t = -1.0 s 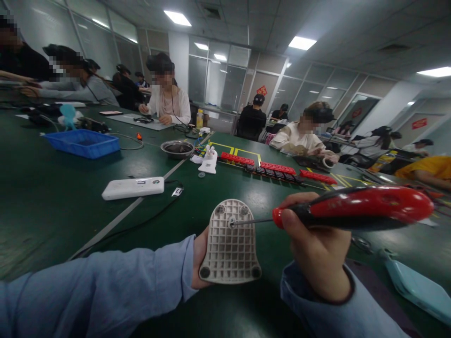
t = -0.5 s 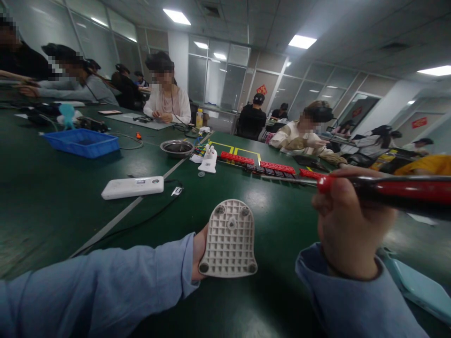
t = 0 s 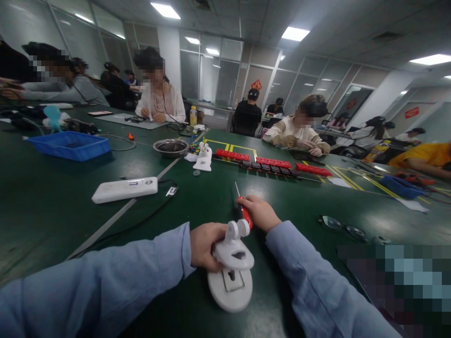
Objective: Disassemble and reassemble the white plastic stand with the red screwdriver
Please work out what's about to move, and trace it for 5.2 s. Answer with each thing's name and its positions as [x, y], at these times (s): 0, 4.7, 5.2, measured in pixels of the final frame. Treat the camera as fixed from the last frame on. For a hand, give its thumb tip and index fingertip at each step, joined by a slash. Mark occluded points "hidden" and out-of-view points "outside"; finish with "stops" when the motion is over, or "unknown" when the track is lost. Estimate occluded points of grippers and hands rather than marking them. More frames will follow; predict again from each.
white plastic stand base: [231, 272] [235, 205] [239, 204]
right hand: [246, 208]/[235, 202] [242, 185]/[242, 186] [247, 183]/[244, 185]

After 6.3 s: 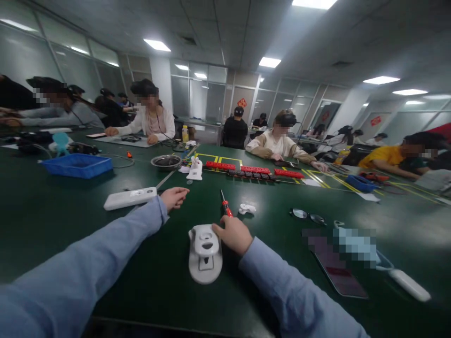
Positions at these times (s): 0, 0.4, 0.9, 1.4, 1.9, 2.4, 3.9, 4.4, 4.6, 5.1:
white plastic stand base: [205, 252] [205, 255] [208, 249] [212, 241] [211, 237] [211, 230] [211, 230] [212, 237] [211, 237] [210, 222]
white forked pivot bracket: [247, 208] [239, 208] [224, 205] [211, 217] [212, 214] [217, 208] hidden [216, 214] [215, 209] [210, 197]
round metal washer: hidden hidden hidden hidden hidden [213, 194] [210, 200] [233, 182] [231, 193] [212, 210]
left hand: [189, 195]/[191, 197] [195, 201]/[196, 205] [202, 248]/[209, 222] [206, 237]/[210, 221] [206, 233]/[210, 214] [207, 175]/[223, 179] [217, 192]/[217, 185] [204, 232]/[214, 212] [211, 224]/[211, 219] [209, 212]/[203, 220]
right hand: [215, 222]/[220, 224] [237, 212]/[237, 205] [225, 187]/[224, 195] [210, 207]/[208, 215] [216, 200]/[209, 205] [221, 188]/[215, 185] [213, 203]/[215, 204] [235, 185]/[237, 185] [232, 195]/[234, 196] [217, 212]/[218, 213]

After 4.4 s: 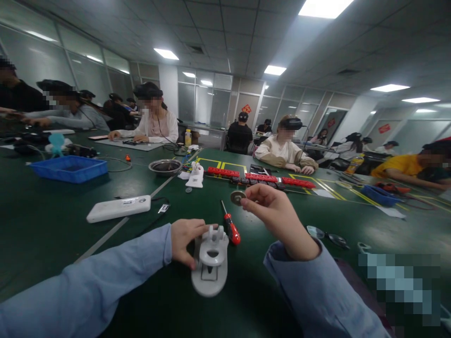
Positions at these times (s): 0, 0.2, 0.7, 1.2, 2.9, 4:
white plastic stand base: [210, 266] [209, 264] [209, 243] [206, 248] [210, 265] [207, 263]
red and black screwdriver: [230, 226] [230, 226] [230, 226] [230, 226] [228, 222] [334, 196]
white forked pivot bracket: [216, 235] [215, 227] [209, 212] [212, 213] hidden hidden
round metal washer: [237, 197] [234, 210] [211, 228] [210, 235] hidden hidden
left hand: [201, 257]/[213, 229] [209, 245]/[210, 237] [208, 230]/[201, 239] [204, 238]/[195, 243] [206, 233]/[194, 242] [209, 190]/[223, 180]
right hand: [239, 201]/[243, 200] [236, 214]/[239, 215] [217, 231]/[218, 232] [221, 235]/[219, 221] [224, 238]/[220, 219] [333, 177]/[302, 183]

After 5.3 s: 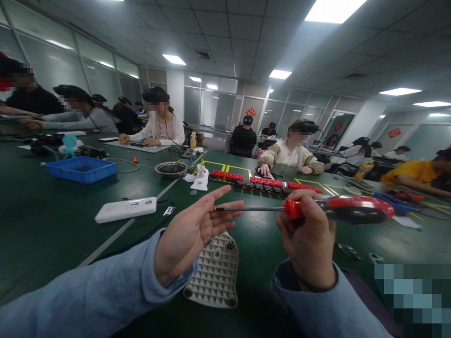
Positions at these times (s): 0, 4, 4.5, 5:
white plastic stand base: [214, 272] hidden [207, 258] [211, 250]
red and black screwdriver: [328, 209] [236, 275] [262, 259] [248, 245]
right hand: [300, 194]/[292, 200] [217, 262]/[215, 260] [230, 249]/[232, 245] unknown

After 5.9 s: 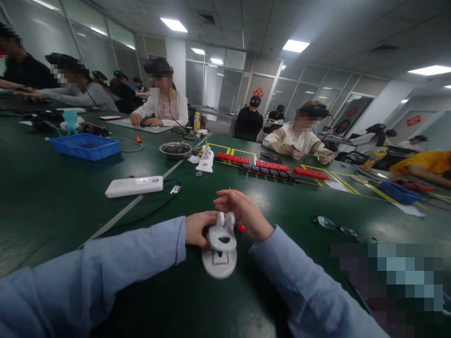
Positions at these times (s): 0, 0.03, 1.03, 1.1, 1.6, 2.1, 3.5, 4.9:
white plastic stand base: [220, 252] [220, 252] [223, 247] [222, 247] [227, 229] [235, 189] [235, 188] [221, 254]
white forked pivot bracket: [225, 222] [225, 222] hidden hidden [266, 211] hidden hidden [247, 203]
round metal washer: hidden hidden [229, 258] [229, 258] [231, 236] [229, 201] hidden hidden
left hand: [214, 249]/[231, 227] [214, 249]/[230, 229] [214, 250]/[225, 205] [214, 250]/[224, 203] [222, 224]/[226, 182] [206, 191]/[227, 190] [200, 222]/[192, 224] [211, 268]/[228, 226]
right hand: [230, 193]/[218, 195] [225, 194]/[217, 202] [248, 192]/[248, 195] [250, 188]/[248, 192] [232, 199]/[226, 206] [249, 175]/[246, 176] [252, 177]/[248, 177] [244, 204]/[243, 193]

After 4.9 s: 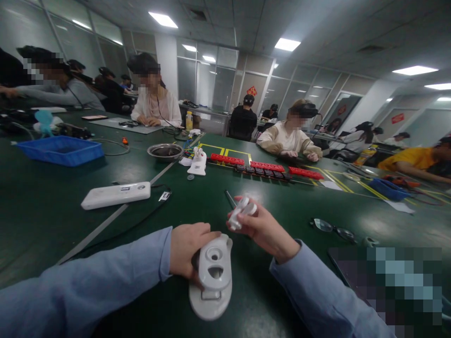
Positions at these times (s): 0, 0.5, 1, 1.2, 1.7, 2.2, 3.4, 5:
white plastic stand base: [211, 277] [213, 270] [213, 271] [213, 270] [215, 274] [215, 274] [220, 237] [220, 245]
white forked pivot bracket: [241, 213] [221, 235] [216, 238] [216, 236] [222, 239] [222, 239] [216, 201] [223, 204]
round metal washer: hidden hidden hidden hidden [185, 198] [220, 235] [223, 226] [222, 226]
left hand: [202, 287]/[222, 237] [208, 261]/[215, 236] [209, 260]/[218, 235] [209, 260]/[215, 238] [162, 166]/[204, 166] [179, 168]/[224, 171] [215, 225]/[213, 227] [215, 227]/[207, 234]
right hand: [238, 215]/[236, 201] [213, 247]/[213, 233] [211, 212]/[209, 246] [209, 210]/[209, 243] [233, 200]/[229, 210] [220, 232]/[224, 231] [227, 229]/[223, 226] [231, 230]/[222, 215]

